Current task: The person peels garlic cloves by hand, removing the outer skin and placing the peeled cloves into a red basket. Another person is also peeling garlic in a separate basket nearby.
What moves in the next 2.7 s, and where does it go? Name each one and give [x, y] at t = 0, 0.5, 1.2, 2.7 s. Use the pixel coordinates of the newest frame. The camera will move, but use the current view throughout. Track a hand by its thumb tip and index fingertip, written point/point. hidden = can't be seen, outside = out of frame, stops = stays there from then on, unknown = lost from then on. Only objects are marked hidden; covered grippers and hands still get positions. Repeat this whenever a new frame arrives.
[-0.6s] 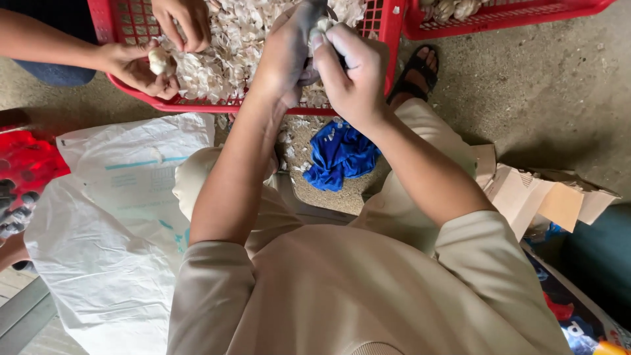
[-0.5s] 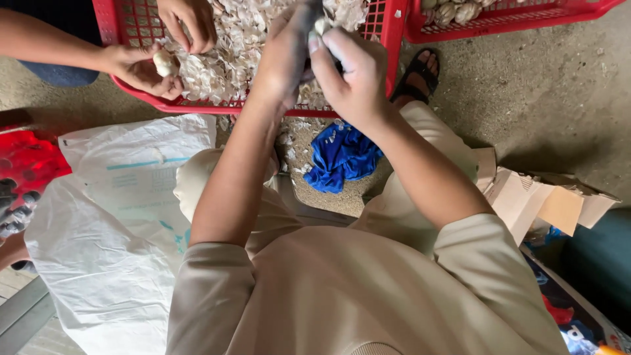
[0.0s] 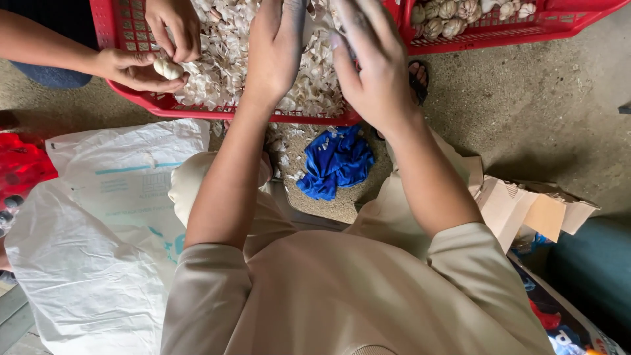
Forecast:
white garlic bulb: hidden hidden [314, 58] [292, 19]
left hand: outside [311, 2]/[301, 11] [330, 19]/[335, 57] [306, 7]/[299, 38]
right hand: [335, 29]/outside [322, 56]/[318, 45] [481, 14]/[462, 35] [293, 72]/[308, 63]

